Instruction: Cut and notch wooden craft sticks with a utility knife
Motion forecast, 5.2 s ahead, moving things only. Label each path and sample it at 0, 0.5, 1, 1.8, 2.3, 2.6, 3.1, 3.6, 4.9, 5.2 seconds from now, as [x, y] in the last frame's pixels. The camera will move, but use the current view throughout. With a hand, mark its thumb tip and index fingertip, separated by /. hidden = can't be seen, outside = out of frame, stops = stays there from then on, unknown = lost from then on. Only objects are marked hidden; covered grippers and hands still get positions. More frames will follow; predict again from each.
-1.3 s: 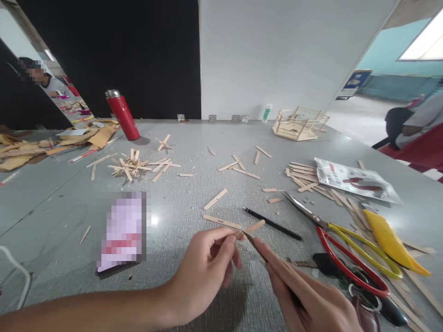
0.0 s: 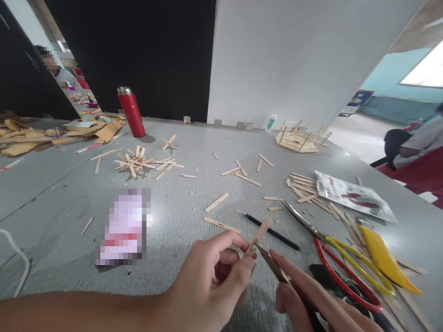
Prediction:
yellow and black utility knife: [330, 267] [361, 260] [360, 295] [323, 296] [309, 290] [309, 291] [309, 304] [313, 300] [311, 303] [311, 299]
notched wooden craft stick: [257, 241] [245, 256] [236, 268] [254, 279] stops
left hand: [259, 252]/[254, 266] [239, 263]/[239, 256] [222, 266]/[229, 278] [251, 327]/[266, 286] outside/[265, 291] outside/[263, 289] outside/[264, 293] outside/[262, 299] outside/[263, 295] outside/[263, 298]

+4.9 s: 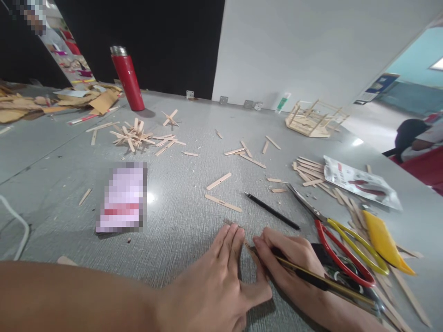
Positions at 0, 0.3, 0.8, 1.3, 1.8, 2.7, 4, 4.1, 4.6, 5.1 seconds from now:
yellow and black utility knife: [311, 278] [313, 273] [305, 273] [304, 265] [302, 261] [306, 264] [305, 256] [305, 256] [324, 241] [336, 236]
notched wooden craft stick: [252, 253] [252, 253] [252, 253] [252, 254] [253, 253] [252, 255] [254, 260] [255, 261] [287, 266] [268, 242]
left hand: [244, 304]/[261, 268] [248, 306]/[261, 270] [246, 306]/[264, 274] [247, 306]/[264, 273] [246, 306]/[262, 273] [245, 305]/[264, 275] [228, 248]/[239, 255] [227, 248]/[237, 256] [256, 249]/[261, 259] [259, 243]/[263, 251]
right hand: [254, 238]/[277, 264] [253, 235]/[271, 262] [251, 237]/[274, 260] [252, 236]/[274, 259] [254, 232]/[272, 259] [252, 236]/[276, 260] [245, 237]/[265, 260] [245, 239]/[265, 260] [266, 229]/[281, 253] [286, 214]/[290, 241]

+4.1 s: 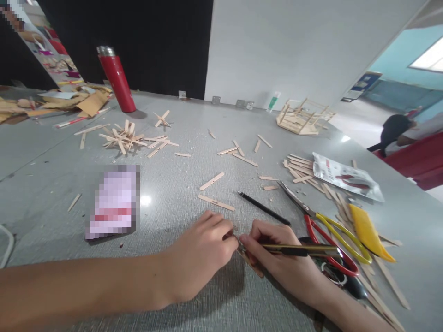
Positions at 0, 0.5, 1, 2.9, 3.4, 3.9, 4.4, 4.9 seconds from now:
yellow and black utility knife: [289, 250] [301, 234] [313, 229] [320, 257] [302, 268] [298, 280] [313, 269] [270, 284]
notched wooden craft stick: [248, 257] [276, 260] [258, 238] [244, 273] [246, 262] [244, 260] [244, 261] [261, 231]
left hand: [221, 246]/[230, 254] [247, 245]/[252, 255] [249, 240]/[254, 247] [235, 309]/[254, 283] [253, 312]/[253, 264] [250, 298]/[248, 255] [227, 270]/[239, 249] [269, 226]/[267, 251]
right hand: [237, 236]/[257, 256] [256, 226]/[271, 248] [275, 210]/[280, 235] [261, 227]/[268, 261] [252, 239]/[267, 269] [254, 260]/[250, 257] [263, 230]/[265, 258] [260, 239]/[250, 249]

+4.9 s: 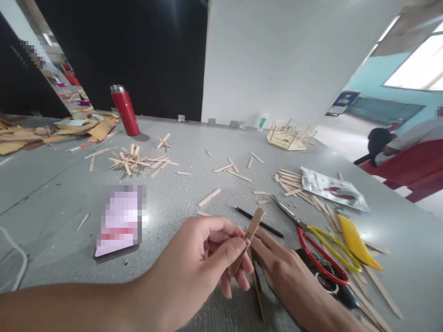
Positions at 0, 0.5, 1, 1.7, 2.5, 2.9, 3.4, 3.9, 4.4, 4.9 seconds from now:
yellow and black utility knife: [257, 284] [257, 284] [272, 272] [305, 281] [299, 282] [297, 283] [291, 283] [287, 264] [301, 274] [296, 272]
notched wooden craft stick: [247, 240] [263, 247] [238, 261] [243, 278] [239, 272] [239, 269] [238, 267] [237, 268] [238, 255] [227, 252]
left hand: [252, 235]/[253, 257] [265, 256]/[262, 249] [239, 257]/[240, 253] [226, 287]/[228, 288] [224, 273]/[225, 285] [227, 272]/[231, 285] [226, 269]/[232, 287] [226, 268]/[230, 286] [225, 259]/[230, 261] [234, 288]/[234, 264]
right hand: [254, 252]/[245, 262] [280, 238]/[263, 249] [277, 248]/[269, 262] [249, 262]/[259, 280] [244, 259]/[258, 286] [244, 258]/[255, 283] [239, 253]/[258, 281] [235, 251]/[254, 271] [262, 241]/[254, 264] [249, 241]/[256, 268]

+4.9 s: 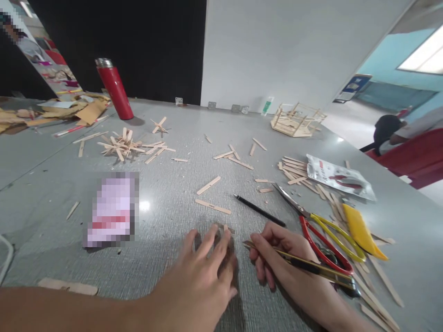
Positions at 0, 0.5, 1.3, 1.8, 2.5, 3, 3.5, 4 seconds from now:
yellow and black utility knife: [302, 264] [299, 264] [297, 264] [295, 262] [293, 262] [295, 263] [294, 266] [291, 265]
notched wooden craft stick: [227, 242] [248, 261] stops
left hand: [233, 278]/[234, 253] [253, 323]/[262, 262] [252, 317]/[257, 259] [251, 314]/[257, 257] [249, 312]/[256, 257] stops
right hand: [251, 231]/[258, 258] [254, 231]/[268, 261] [251, 236]/[268, 264] [251, 236]/[260, 258] [250, 234]/[259, 257] [248, 232]/[264, 259] [249, 234]/[263, 261] [248, 236]/[256, 261]

